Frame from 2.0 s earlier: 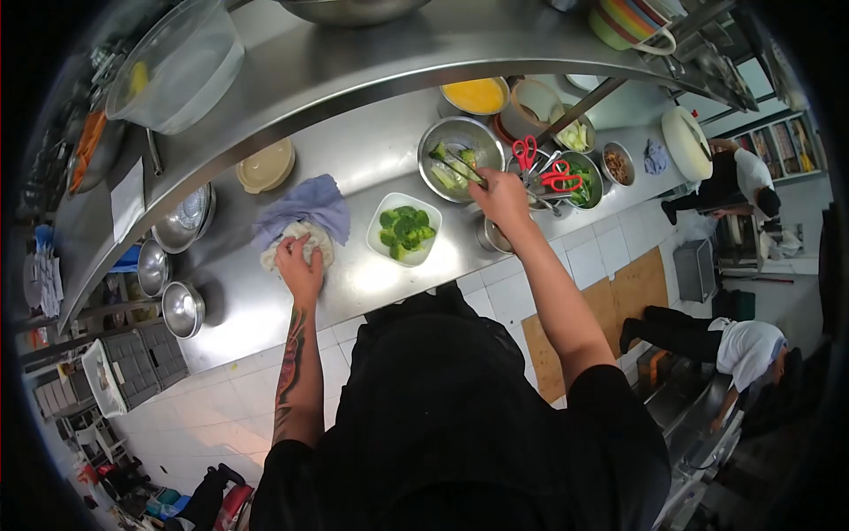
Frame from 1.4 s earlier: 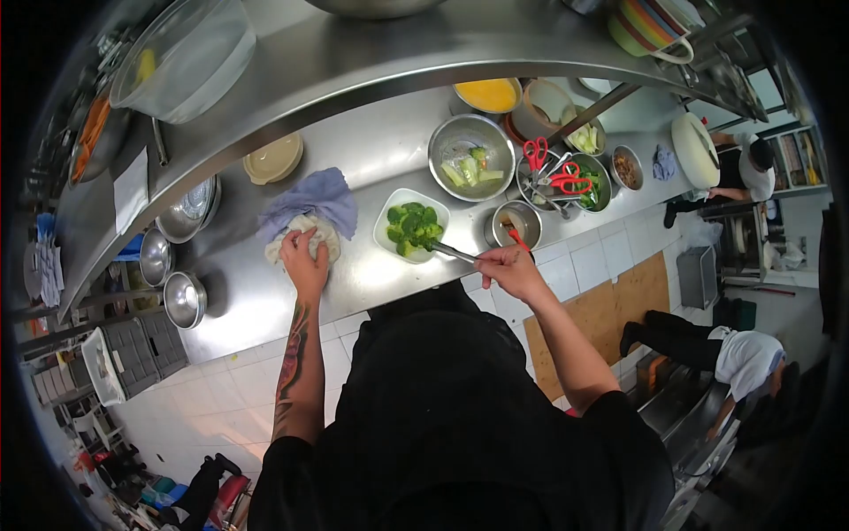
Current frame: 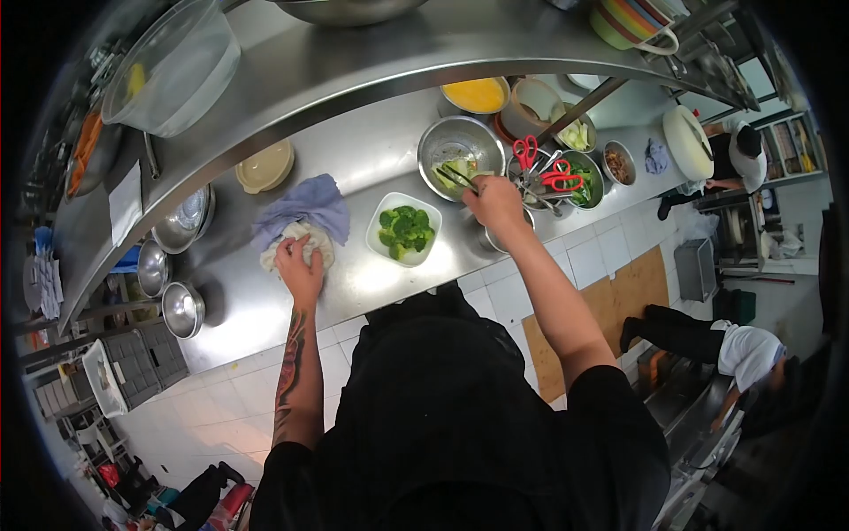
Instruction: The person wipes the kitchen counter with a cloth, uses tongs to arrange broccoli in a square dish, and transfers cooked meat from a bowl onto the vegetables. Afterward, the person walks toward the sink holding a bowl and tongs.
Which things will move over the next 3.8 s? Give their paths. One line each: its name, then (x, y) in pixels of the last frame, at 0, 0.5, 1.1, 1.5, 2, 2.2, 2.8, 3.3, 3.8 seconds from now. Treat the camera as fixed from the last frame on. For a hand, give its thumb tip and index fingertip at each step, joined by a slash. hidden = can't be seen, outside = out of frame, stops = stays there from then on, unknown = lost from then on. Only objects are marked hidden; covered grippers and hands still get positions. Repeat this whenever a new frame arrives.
metal tongs: (459, 179) (462, 173) (424, 249) (423, 248) (402, 227) (405, 236) (462, 188) (465, 196) (449, 223)
pale green vegetable stalk: hidden hidden hidden hidden hidden hidden hidden (444, 187) (417, 220)
right hand: (469, 187)/(481, 190) (469, 181)/(479, 184) (438, 246)/(425, 259) (435, 242)/(425, 259) (416, 236)/(424, 236) (421, 242)/(428, 240) (469, 200)/(477, 196) (481, 209)/(485, 207) (477, 234)/(472, 220)

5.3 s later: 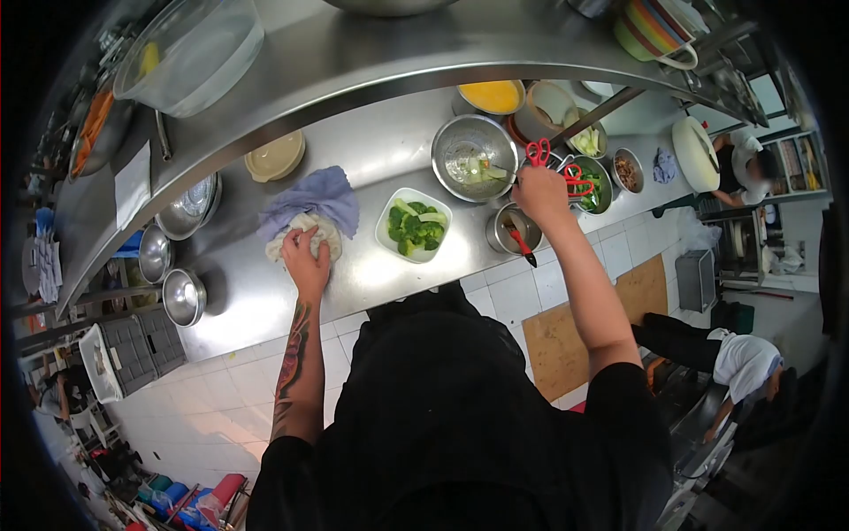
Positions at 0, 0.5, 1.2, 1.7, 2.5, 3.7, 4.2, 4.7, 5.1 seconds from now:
metal tongs: (501, 178) (511, 168) (503, 167) (431, 234) (496, 179) (496, 184) (497, 173) (509, 170) (477, 223)
pale green vegetable stalk: hidden hidden (485, 152) (403, 224) stops
pale green vegetable stalk: hidden hidden hidden hidden hidden (477, 164) (479, 155) (477, 151) (438, 205)
right hand: (520, 182)/(522, 180) (528, 174)/(531, 171) (513, 175)/(515, 183) (450, 237)/(451, 242) (505, 186)/(514, 183) (506, 188)/(514, 189) (505, 184)/(513, 188) (520, 181)/(523, 178) (495, 236)/(495, 231)

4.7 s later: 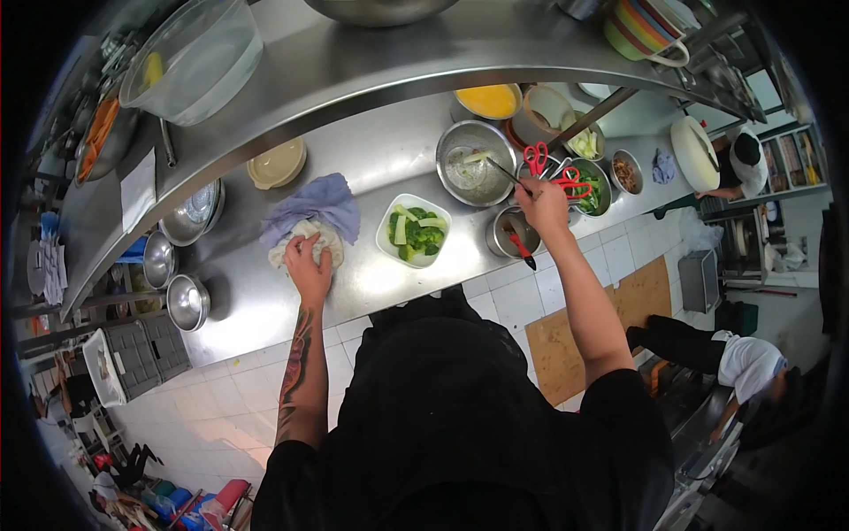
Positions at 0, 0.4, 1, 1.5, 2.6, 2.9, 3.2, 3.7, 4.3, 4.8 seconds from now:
metal tongs: (507, 174) (475, 227) (466, 255) (628, 239) (659, 171) (657, 168) (675, 185) (687, 179) (665, 162) (663, 181)
white square dish: (414, 231) (414, 231) (414, 231) (409, 240) (627, 196) (618, 188) stops
steel bowl for cooked meat: (626, 173) (626, 173) (626, 173) (626, 173) (626, 173) (626, 173) (626, 173) (634, 156) stops
pale green vegetable stalk: (475, 157) (437, 210) (431, 222) hidden hidden hidden hidden hidden hidden hidden
right hand: (517, 185)/(521, 182) (494, 239)/(494, 235) (477, 268)/(480, 264) (617, 247)/(611, 247) (656, 181)/(656, 181) (656, 176)/(654, 176) (676, 191)/(672, 192) (691, 186)/(690, 179) (670, 169)/(671, 170) (668, 187)/(666, 187)

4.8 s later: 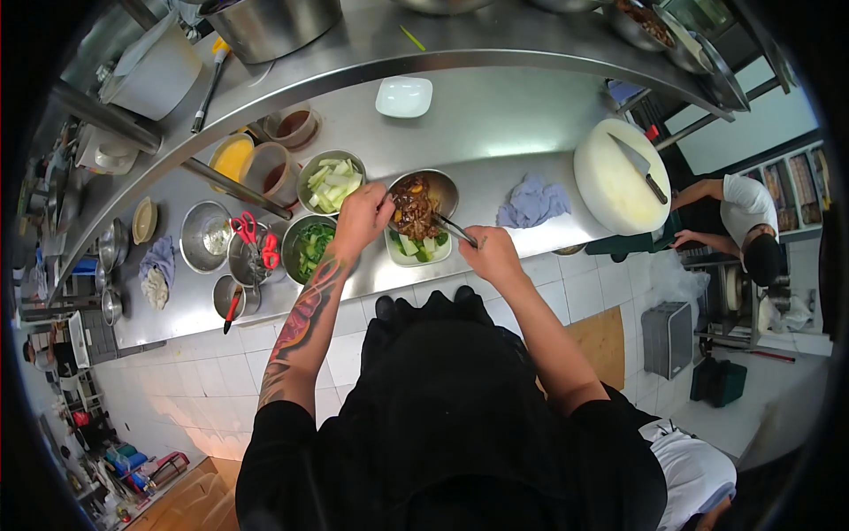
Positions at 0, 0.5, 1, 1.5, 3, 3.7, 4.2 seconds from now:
metal tongs: (455, 230) (452, 231) (454, 250) (456, 251) (448, 252) (448, 216) (454, 246)
steel bowl for cooked meat: (423, 200) (418, 200) (413, 194) (405, 188) (406, 194) stops
left hand: (391, 195)/(378, 200) (383, 198)/(375, 200) (380, 195)/(371, 201) (373, 193)/(364, 200) (375, 199)/(364, 209) stops
right hand: (462, 240)/(467, 239) (457, 238)/(456, 241) (464, 259)/(466, 265) (464, 260)/(464, 248) (461, 264)/(459, 248) (456, 224)/(460, 220) (459, 254)/(459, 242)

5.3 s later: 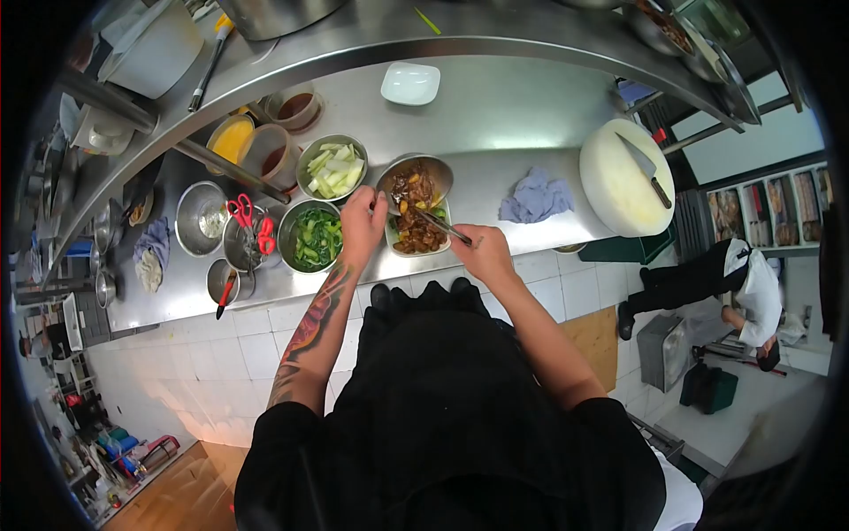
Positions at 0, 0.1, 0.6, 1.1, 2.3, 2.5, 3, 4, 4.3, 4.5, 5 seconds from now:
metal tongs: (444, 227) (446, 231) (463, 238) (479, 246) (448, 207) (449, 222) (453, 237) (445, 229) (453, 235) (455, 237) (445, 237)
left hand: (383, 191)/(375, 200) (380, 187)/(371, 197) (376, 188)/(368, 199) (374, 193)/(365, 206) (385, 200)/(379, 205) (387, 201)/(382, 203) (385, 194)/(382, 194) (386, 200)/(383, 200) (387, 192)/(384, 192) (381, 187)/(377, 188) (392, 206)/(388, 207)
right hand: (454, 237)/(453, 233) (456, 240)/(456, 235) (473, 252)/(474, 238) (486, 259)/(487, 255) (455, 220)/(460, 209) (456, 231)/(460, 222) (464, 248)/(465, 237) (456, 243)/(460, 228) (462, 248)/(464, 233) (464, 249)/(467, 234) (472, 227)/(472, 212)

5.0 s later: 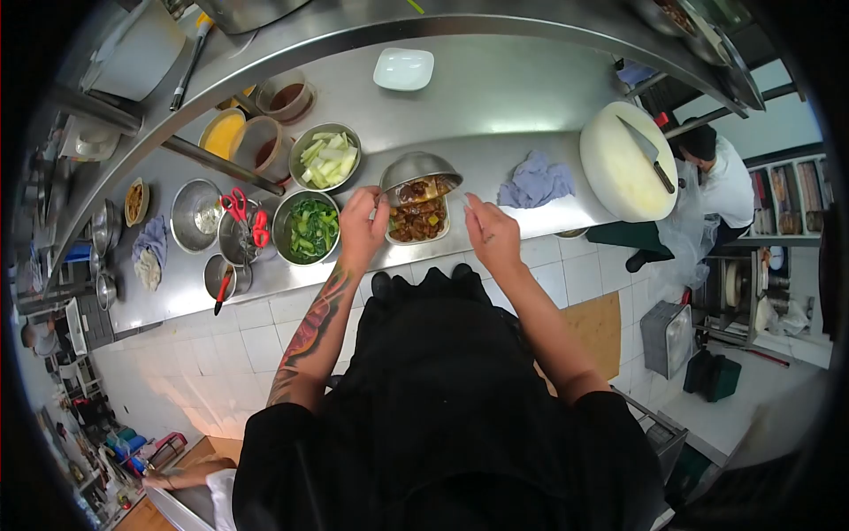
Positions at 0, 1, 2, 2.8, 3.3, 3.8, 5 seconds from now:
metal tongs: (441, 224) (419, 224) hidden hidden (457, 213) (457, 233) outside
steel bowl for cooked meat: (421, 178) (414, 183) (417, 178) (415, 185) (419, 193) (409, 171) (565, 504)
left hand: (385, 193)/(381, 195) (382, 208)/(380, 205) (385, 196)/(383, 198) (382, 209)/(380, 206) (383, 212)/(382, 206) (376, 192)/(373, 190) (558, 499)/(557, 497)
right hand: (468, 213)/(469, 198) (436, 247)/(432, 224) (460, 206)/(453, 185) (470, 233)/(464, 214) (464, 232)/(458, 215) (466, 247)/(467, 229) outside

